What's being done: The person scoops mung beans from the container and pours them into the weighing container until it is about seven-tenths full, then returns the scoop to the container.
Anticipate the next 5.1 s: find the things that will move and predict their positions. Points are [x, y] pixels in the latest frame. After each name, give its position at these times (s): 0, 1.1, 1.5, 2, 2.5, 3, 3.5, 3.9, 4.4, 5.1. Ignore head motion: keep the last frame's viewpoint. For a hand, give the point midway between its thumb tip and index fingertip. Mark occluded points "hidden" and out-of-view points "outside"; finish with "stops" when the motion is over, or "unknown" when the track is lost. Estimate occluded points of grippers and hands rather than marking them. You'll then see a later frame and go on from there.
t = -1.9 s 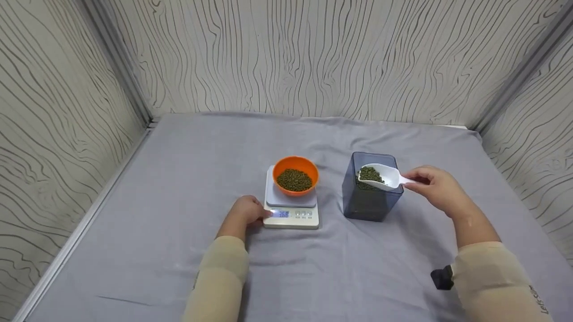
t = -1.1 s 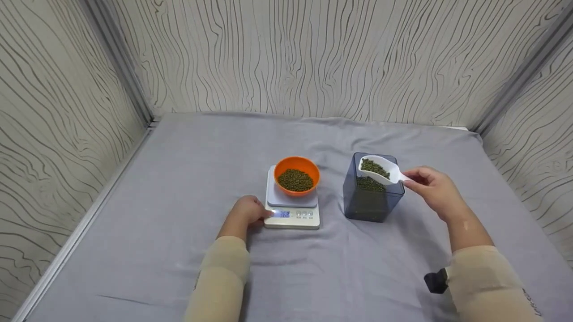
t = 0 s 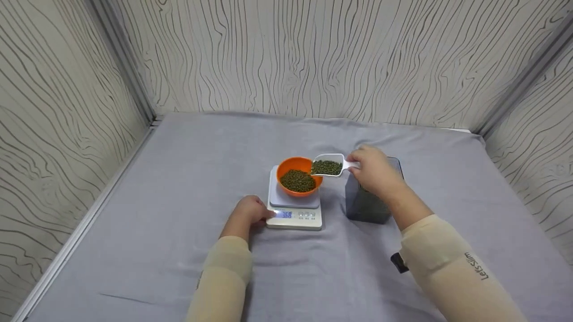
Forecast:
white plastic scoop: [334, 165] [324, 163] [320, 168] [327, 162] [352, 156] [384, 160] [389, 173] [384, 181] [378, 186] [372, 186]
right hand: [355, 174] [346, 167] [341, 175] [350, 171] [379, 170] [410, 172] [413, 181] [404, 183] [396, 187] [390, 193]

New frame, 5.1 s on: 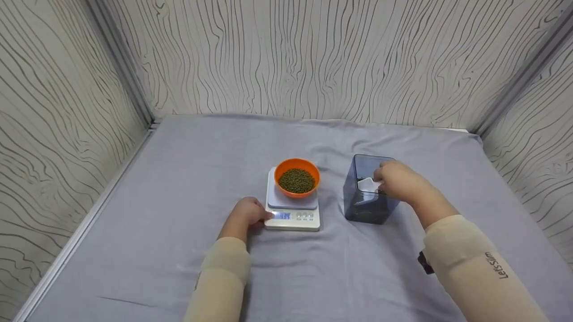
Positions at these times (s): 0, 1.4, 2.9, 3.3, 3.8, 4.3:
white plastic scoop: [370, 186] [383, 183] [390, 174] [370, 163] [339, 164] [328, 169]
right hand: [387, 193] [407, 194] [411, 189] [394, 178] [364, 176] [350, 178]

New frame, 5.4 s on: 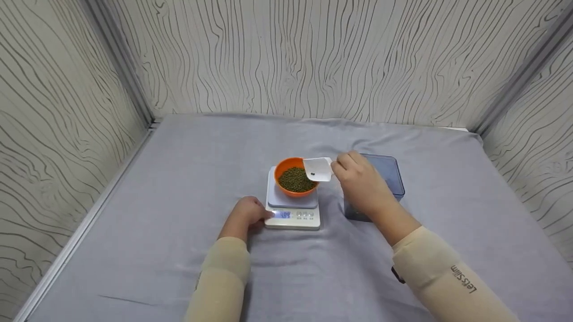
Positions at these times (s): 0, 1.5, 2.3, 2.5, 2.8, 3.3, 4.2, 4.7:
white plastic scoop: [321, 169] [391, 157] [385, 180] [379, 183] [374, 189] [369, 192] [367, 191] [370, 184]
right hand: [345, 175] [417, 169] [408, 185] [402, 186] [396, 191] [388, 196] [383, 197] [387, 191]

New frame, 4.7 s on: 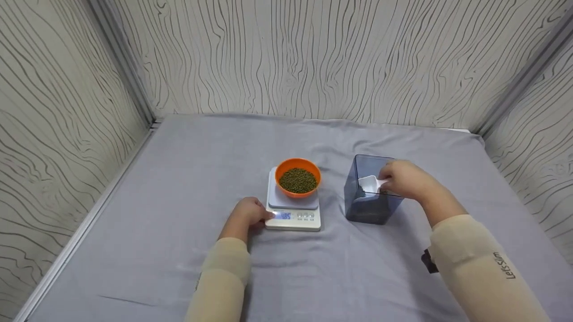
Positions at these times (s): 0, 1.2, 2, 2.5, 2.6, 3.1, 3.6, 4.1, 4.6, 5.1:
white plastic scoop: [371, 185] [380, 184] [387, 181] [390, 179] [391, 178] [391, 174] [369, 159] [333, 166] [321, 168] [310, 167]
right hand: [389, 193] [403, 195] [410, 195] [411, 196] [412, 196] [412, 190] [392, 175] [357, 178] [341, 178] [335, 173]

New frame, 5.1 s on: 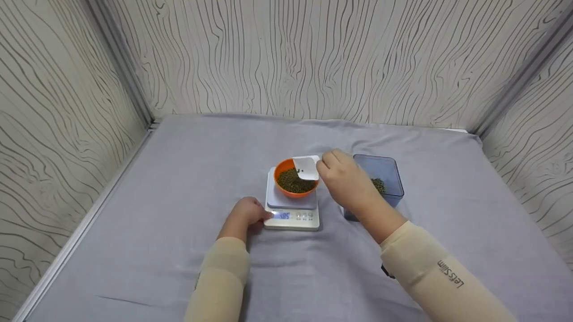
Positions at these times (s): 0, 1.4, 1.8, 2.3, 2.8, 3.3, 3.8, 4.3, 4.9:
white plastic scoop: [309, 167] [334, 159] [357, 154] [379, 160] [382, 168] [380, 173] [377, 180] [374, 185] [369, 185]
right hand: [333, 173] [356, 170] [379, 169] [404, 173] [407, 177] [401, 180] [394, 186] [391, 186] [385, 193]

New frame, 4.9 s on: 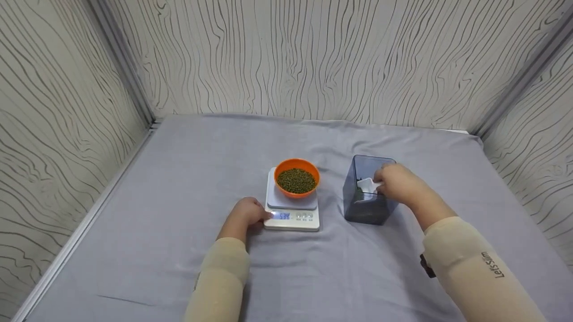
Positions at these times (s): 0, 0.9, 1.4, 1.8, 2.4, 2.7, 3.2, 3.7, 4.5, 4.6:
white plastic scoop: [369, 186] [372, 185] [378, 184] [382, 183] [389, 181] [389, 181] [389, 178] [377, 168] [329, 167] [327, 167]
right hand: [385, 193] [392, 192] [400, 193] [405, 194] [412, 193] [411, 194] [410, 194] [400, 183] [354, 177] [350, 177]

